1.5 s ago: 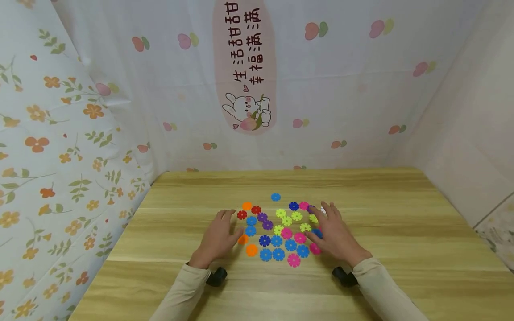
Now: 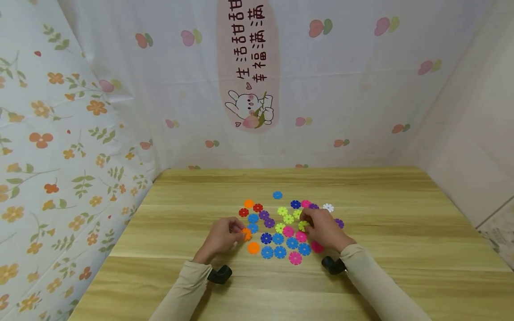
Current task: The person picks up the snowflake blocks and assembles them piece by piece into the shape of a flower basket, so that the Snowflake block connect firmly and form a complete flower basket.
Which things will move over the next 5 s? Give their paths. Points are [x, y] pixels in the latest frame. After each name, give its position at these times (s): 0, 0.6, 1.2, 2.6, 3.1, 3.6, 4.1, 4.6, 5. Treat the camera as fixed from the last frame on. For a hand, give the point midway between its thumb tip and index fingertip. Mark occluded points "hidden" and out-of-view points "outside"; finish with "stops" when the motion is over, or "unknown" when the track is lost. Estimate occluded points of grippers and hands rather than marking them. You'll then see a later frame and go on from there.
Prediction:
orange snowflake block: [247, 235] [266, 223] [272, 222] [276, 215] [277, 215] [272, 213] stops
yellow-green snowflake block: [304, 226] [284, 224] [284, 220] [284, 219] [280, 222] [273, 223] stops
left hand: [247, 234] [268, 224] [275, 222] [280, 217] [279, 216] [274, 212] [275, 214] stops
right hand: [305, 227] [288, 224] [289, 221] [290, 219] [285, 223] [291, 239] stops

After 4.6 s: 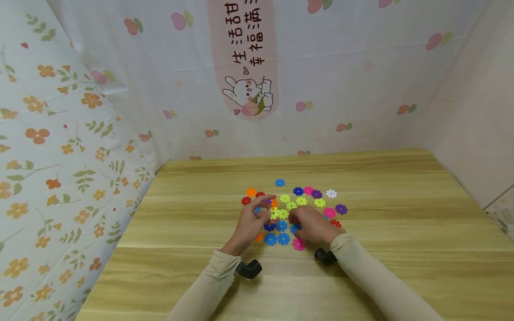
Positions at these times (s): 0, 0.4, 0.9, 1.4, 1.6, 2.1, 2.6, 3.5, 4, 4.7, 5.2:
orange snowflake block: [273, 204] [274, 204] [274, 204] [276, 206] [280, 209] [280, 211] [281, 211] [274, 214] [275, 213] stops
yellow-green snowflake block: [275, 213] [275, 213] [276, 212] [280, 214] [281, 217] [281, 220] [282, 220] [278, 220] [279, 218] [283, 217] [284, 219]
blue snowflake block: [295, 229] [296, 229] [296, 224] [292, 209] [289, 211] [289, 212] [289, 213] [280, 212] [280, 209] [283, 207] [284, 209]
blue snowflake block: [307, 236] [307, 236] [307, 236] [307, 236] [307, 236] [307, 236] [307, 236] [307, 236] [308, 234] [299, 220] [292, 212]
right hand: [294, 230] [295, 229] [296, 227] [293, 212] [291, 212] [290, 215] [291, 216] [294, 217] [310, 237] [301, 221] [296, 212]

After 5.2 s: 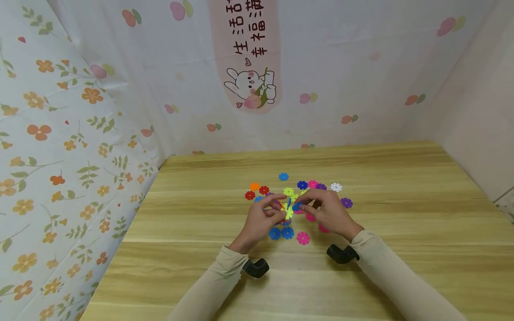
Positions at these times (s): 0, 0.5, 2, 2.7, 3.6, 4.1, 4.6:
pink snowflake block: [324, 227] [324, 227] [326, 224] [314, 216] [305, 213] stops
right hand: [301, 207] [300, 208] [324, 227] [319, 217] [308, 214] stops

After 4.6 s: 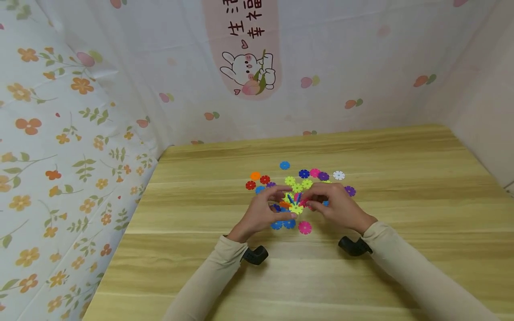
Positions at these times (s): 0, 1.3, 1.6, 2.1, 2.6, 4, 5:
yellow-green snowflake block: [296, 209] [294, 209] [296, 211] [294, 208] [296, 207] [288, 205] [286, 204]
blue snowflake block: [289, 200] [285, 201] [286, 203] [284, 201] [285, 201] [277, 202] [276, 203]
blue snowflake block: [298, 199] [292, 199] [293, 202] [291, 199] [292, 197] [282, 196] [280, 197]
pink snowflake block: [304, 202] [299, 200] [300, 202] [297, 199] [298, 198] [288, 196] [286, 194]
pink snowflake block: [313, 206] [313, 206] [313, 205] [311, 202] [306, 202] [296, 198] [291, 194]
pink snowflake block: [305, 227] [305, 227] [305, 227] [305, 227] [305, 227] [305, 227] [303, 215]

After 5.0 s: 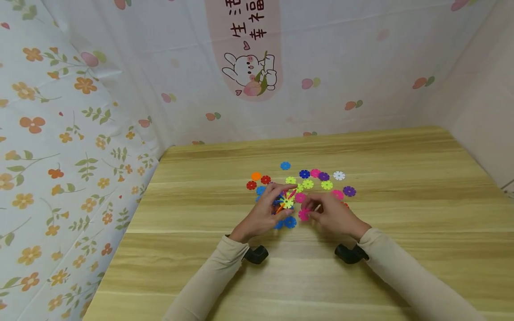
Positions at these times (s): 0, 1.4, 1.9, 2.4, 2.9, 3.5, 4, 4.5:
orange snowflake block: [279, 209] [287, 209] [286, 219] [285, 216] [286, 210] [281, 208] [284, 211] [285, 212]
blue snowflake block: [277, 202] hidden [280, 215] [277, 212] [277, 209] [273, 206] [275, 209] [276, 210]
blue snowflake block: [281, 196] hidden [278, 207] [275, 204] [274, 200] [269, 200] [272, 203] [273, 203]
pink snowflake block: [287, 193] hidden [282, 201] [279, 198] [277, 194] [272, 193] [275, 196] [276, 197]
pink snowflake block: [292, 193] hidden hidden [286, 196] [284, 192] [279, 189] [282, 192] [282, 194]
pink snowflake block: [304, 215] [301, 198] [295, 201] [293, 199] [291, 194] [285, 192] [288, 195] [289, 195]
blue snowflake block: [290, 222] [290, 222] [290, 222] [290, 222] [290, 222] [299, 220] [296, 201] [294, 202]
left hand: [298, 199] [306, 200] [302, 209] [297, 206] [295, 201] [291, 199] [294, 201] [295, 201]
right hand: [307, 214] [305, 204] [300, 207] [306, 202] [296, 226] [302, 219] [297, 202] [295, 203]

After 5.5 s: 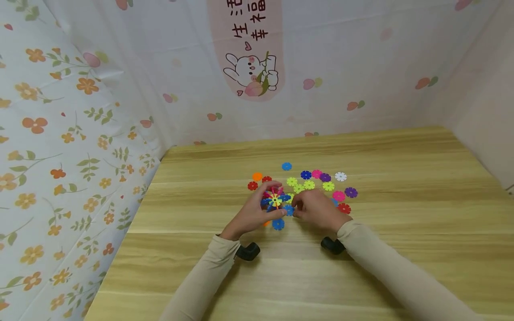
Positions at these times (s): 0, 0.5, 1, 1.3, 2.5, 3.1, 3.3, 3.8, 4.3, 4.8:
blue snowflake block: [266, 202] [265, 200] [266, 198] [263, 198] [270, 199] [274, 199] [273, 199] [274, 194] [268, 195] [269, 194]
blue snowflake block: [289, 210] [289, 211] [286, 212] [285, 212] [289, 199] [289, 200] [290, 200] [292, 201] [284, 206] [286, 204]
left hand: [287, 198] [286, 196] [287, 195] [285, 194] [291, 195] [294, 195] [293, 193] [292, 187] [286, 188] [287, 185]
right hand: [295, 211] [291, 214] [290, 213] [283, 211] [292, 202] [292, 202] [293, 201] [294, 205] [338, 209] [351, 210]

